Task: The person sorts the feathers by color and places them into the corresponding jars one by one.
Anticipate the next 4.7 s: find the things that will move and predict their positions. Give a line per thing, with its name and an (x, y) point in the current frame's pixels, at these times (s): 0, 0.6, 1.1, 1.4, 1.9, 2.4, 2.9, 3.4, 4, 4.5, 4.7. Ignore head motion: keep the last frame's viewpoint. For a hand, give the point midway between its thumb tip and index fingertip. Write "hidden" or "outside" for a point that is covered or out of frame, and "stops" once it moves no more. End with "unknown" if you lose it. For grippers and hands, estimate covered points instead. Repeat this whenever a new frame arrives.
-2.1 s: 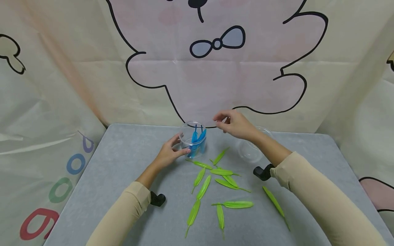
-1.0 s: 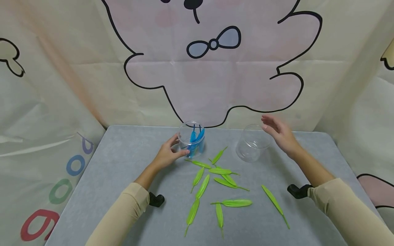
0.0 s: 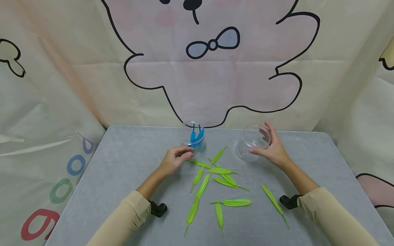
green feather: (201, 164) (202, 165) (202, 162) (201, 162) (201, 162) (199, 161) (200, 161) (209, 156) (227, 137) (236, 125) (240, 122)
left hand: (195, 153) (202, 164) (201, 165) (200, 165) (200, 164) (200, 163) (201, 162) (210, 157) (227, 140) (238, 129) (242, 127)
right hand: (262, 136) (258, 142) stops

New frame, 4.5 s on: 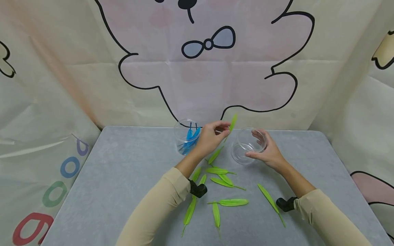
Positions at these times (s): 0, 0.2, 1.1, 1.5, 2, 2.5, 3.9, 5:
green feather: (233, 124) (237, 121) (252, 120) (254, 124) (248, 143) (250, 148) stops
left hand: (234, 129) (239, 127) (253, 125) (256, 128) (256, 133) (244, 130) (221, 152) (224, 145)

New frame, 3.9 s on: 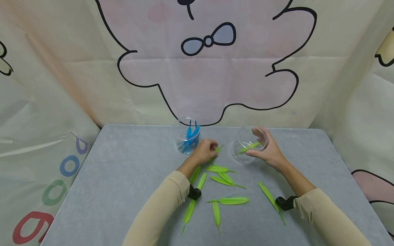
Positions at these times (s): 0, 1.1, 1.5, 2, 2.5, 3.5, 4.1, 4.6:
green feather: (216, 153) (218, 150) (222, 145) (224, 136) (240, 129) (252, 130) (255, 131) (251, 140)
left hand: (221, 151) (224, 143) (227, 138) (229, 130) (243, 126) (256, 125) (258, 128) (257, 128)

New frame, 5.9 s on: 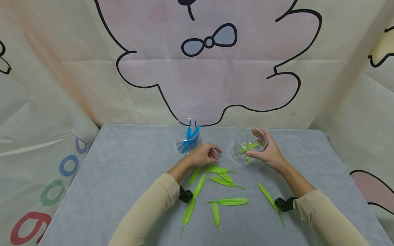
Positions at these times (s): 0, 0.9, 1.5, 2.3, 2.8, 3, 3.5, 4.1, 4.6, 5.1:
green feather: (218, 169) (218, 169) (218, 169) (221, 171) (223, 172) (224, 171) (224, 170) (228, 158) (231, 145) (247, 127)
left hand: (222, 158) (223, 168) (223, 168) (224, 167) (223, 172) (223, 172) (222, 171) (225, 160) (230, 148) (245, 133)

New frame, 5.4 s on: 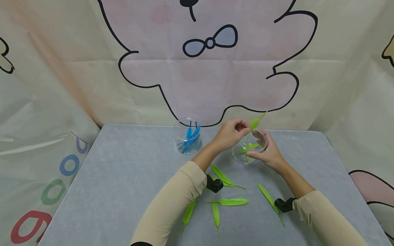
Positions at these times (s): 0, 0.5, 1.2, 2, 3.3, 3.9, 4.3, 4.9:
green feather: (254, 124) (261, 126) (260, 136) (242, 148) stops
green feather: (220, 174) (220, 174) (220, 174) (220, 174) (220, 175) (222, 176) (223, 170) (230, 157)
left hand: (253, 129) (260, 131) (259, 137) (246, 136) (221, 172) (220, 173) (220, 172) (228, 161)

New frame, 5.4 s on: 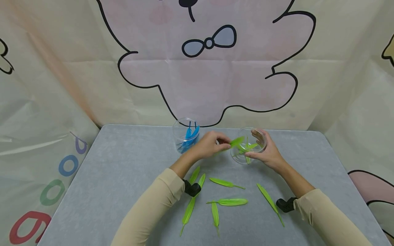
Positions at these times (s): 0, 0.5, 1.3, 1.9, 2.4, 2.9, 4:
green feather: (236, 142) (242, 129) (255, 121) (256, 128) (252, 142) stops
left hand: (235, 147) (245, 134) (257, 127) (258, 133) (255, 135) (235, 147) (221, 181)

